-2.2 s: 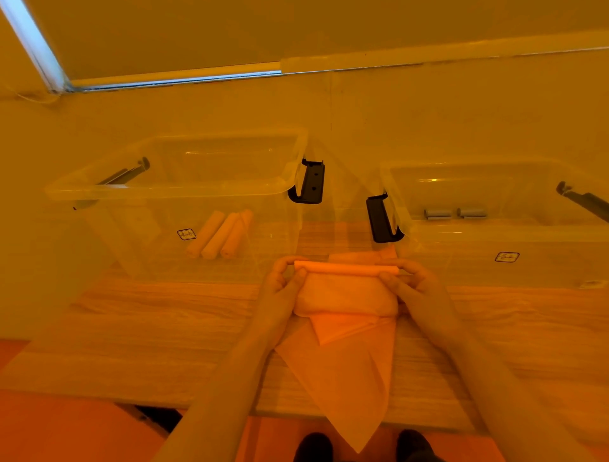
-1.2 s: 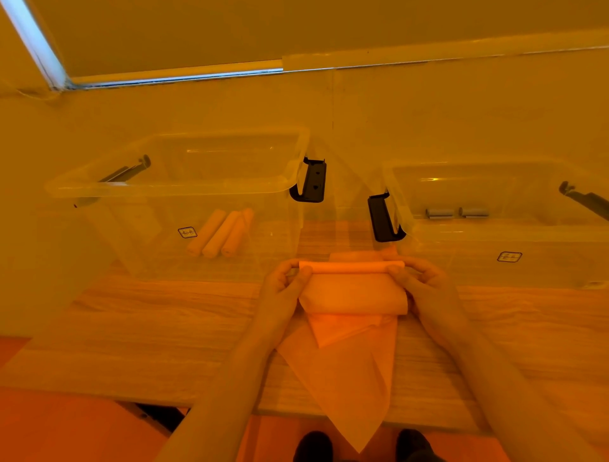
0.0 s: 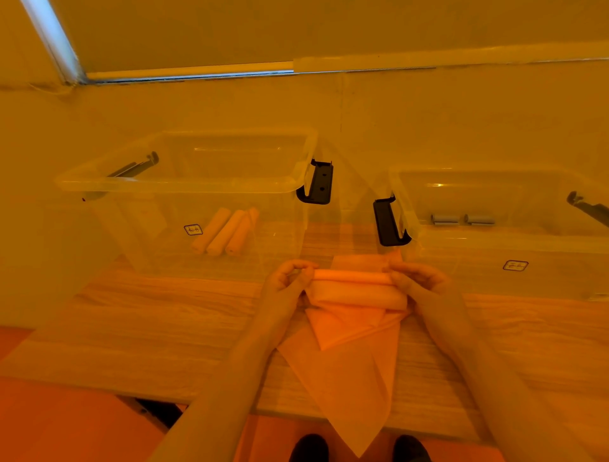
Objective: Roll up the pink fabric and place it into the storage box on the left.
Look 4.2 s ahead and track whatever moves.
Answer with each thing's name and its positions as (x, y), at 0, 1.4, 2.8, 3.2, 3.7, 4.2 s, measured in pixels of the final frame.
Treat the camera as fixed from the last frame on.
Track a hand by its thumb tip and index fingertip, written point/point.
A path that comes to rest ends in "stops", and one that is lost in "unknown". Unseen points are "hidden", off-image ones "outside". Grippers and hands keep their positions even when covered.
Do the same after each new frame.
left hand: (310, 268)/(316, 267) (313, 254)/(319, 254) (319, 265)/(322, 259) (313, 267)/(320, 261) (317, 268)/(324, 268) (317, 271)/(320, 263)
right hand: (393, 273)/(388, 262) (400, 259)/(392, 253) (403, 265)/(393, 265) (390, 278)/(388, 268) (395, 274)/(389, 268) (393, 279)/(393, 267)

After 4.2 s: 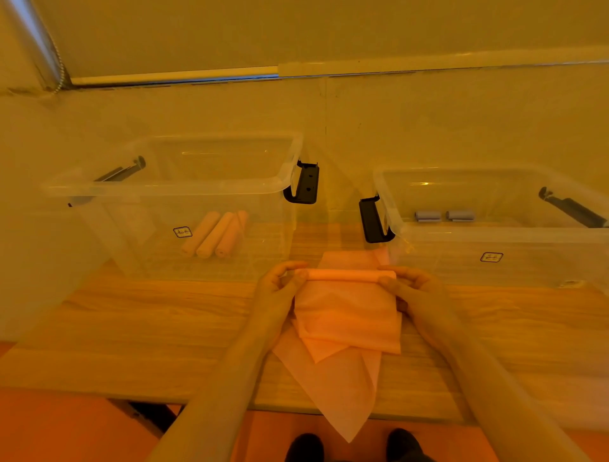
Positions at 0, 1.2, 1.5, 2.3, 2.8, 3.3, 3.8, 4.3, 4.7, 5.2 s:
pink fabric strip: (344, 322) (346, 323) (345, 323) (346, 323) (346, 321) (345, 320) (348, 310) (363, 268) (357, 278) (381, 212)
left hand: (306, 269)/(308, 262) (310, 273)/(314, 268) (308, 270)/(311, 267) (310, 273)/(311, 268) (308, 275)/(311, 268) (309, 274)/(311, 261) (309, 251)/(312, 246) (313, 163)/(319, 158) (307, 170)/(311, 163) (327, 45)/(331, 51)
right hand: (379, 275)/(379, 263) (383, 271)/(376, 278) (380, 276)/(378, 266) (385, 270)/(380, 262) (383, 279)/(381, 260) (382, 273)/(379, 279) (391, 250)/(387, 246) (433, 154)/(428, 150) (417, 174)/(409, 169) (467, 58)/(449, 56)

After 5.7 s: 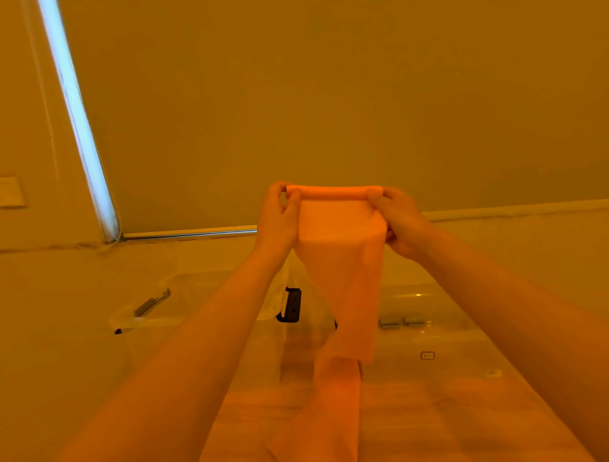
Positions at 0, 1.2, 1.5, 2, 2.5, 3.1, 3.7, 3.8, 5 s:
pink fabric strip: (348, 291) (334, 393) (330, 414) (329, 423) stops
left hand: (294, 186)/(294, 186) (300, 336)/(300, 331) (296, 362)/(298, 367) (300, 379)/(301, 375) (295, 381)/(297, 377) (299, 384)/(301, 380) (298, 382)/(297, 374) stops
right hand: (369, 193)/(364, 198) (358, 336)/(354, 335) (350, 357)/(347, 360) (352, 376)/(353, 366) (351, 380)/(350, 372) (355, 377)/(356, 370) (358, 376)/(356, 368) (358, 378)/(357, 372) (358, 376)/(354, 377)

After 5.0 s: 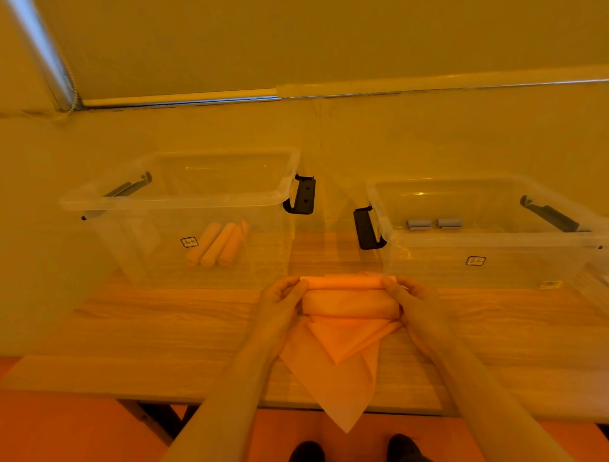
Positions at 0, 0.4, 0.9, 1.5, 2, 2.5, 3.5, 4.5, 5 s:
left hand: (305, 281)/(305, 276) (301, 279)/(303, 270) (310, 280)/(305, 270) (306, 281)/(307, 277) (305, 280)/(307, 273) (304, 277)/(306, 272) (304, 277)/(305, 271) (304, 279)/(306, 278) (305, 262)/(305, 256)
right hand: (383, 277)/(377, 277) (381, 278)/(376, 276) (378, 280)/(375, 276) (377, 285)/(376, 273) (377, 282)/(378, 273) (380, 276)/(374, 272) (378, 282)/(375, 272) (379, 281)/(373, 272) (380, 265)/(378, 261)

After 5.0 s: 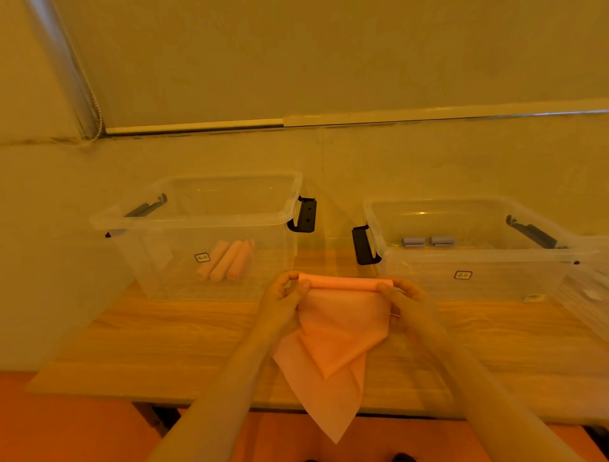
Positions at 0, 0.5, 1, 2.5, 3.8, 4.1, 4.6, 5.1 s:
pink fabric strip: (338, 335) (350, 320) (353, 309) (351, 267) (349, 259) (333, 264) (326, 284) (331, 300)
left hand: (307, 277)/(308, 272) (317, 238)/(318, 232) (329, 212)/(331, 205) (330, 126)/(327, 130) (269, 94)/(271, 96) (273, 102)/(277, 101) (302, 166)/(307, 163) (302, 191)/(307, 188)
right hand: (376, 280)/(375, 276) (400, 242)/(393, 242) (411, 218)/(404, 223) (391, 192)/(411, 168) (372, 239)/(371, 224) (363, 280)/(366, 261) (404, 180)/(406, 172) (385, 207)/(385, 195)

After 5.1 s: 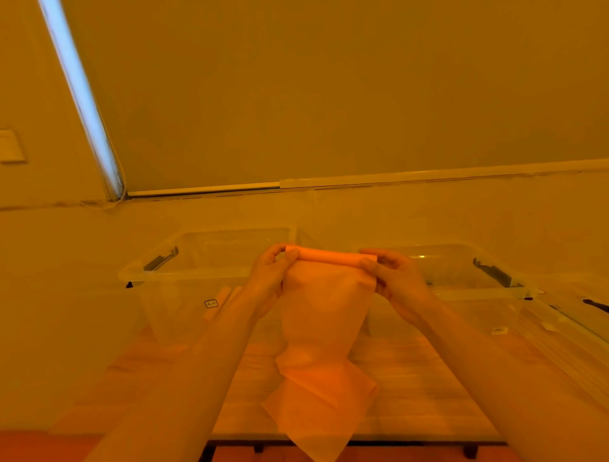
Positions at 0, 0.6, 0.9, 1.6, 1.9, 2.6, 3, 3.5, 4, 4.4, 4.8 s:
pink fabric strip: (322, 338) (324, 344) (326, 345) (332, 347) (327, 347) (332, 352) (338, 354) stops
left hand: (296, 249)/(300, 246) (297, 259)/(303, 256) (298, 258)/(306, 252) (299, 260)/(305, 256) (301, 258)/(308, 255) (307, 266)/(306, 265) (301, 274)/(308, 277) (303, 272)/(312, 267) (307, 285)/(311, 276) (306, 285)/(312, 272) (303, 281)/(308, 277)
right hand: (361, 261)/(360, 251) (357, 266)/(354, 258) (356, 270)/(353, 258) (360, 271)/(356, 257) (357, 271)/(356, 260) (361, 270)/(354, 274) (361, 274)/(354, 278) (355, 276)/(353, 270) (360, 279)/(356, 275) (357, 284)/(357, 278) (358, 286)/(355, 282)

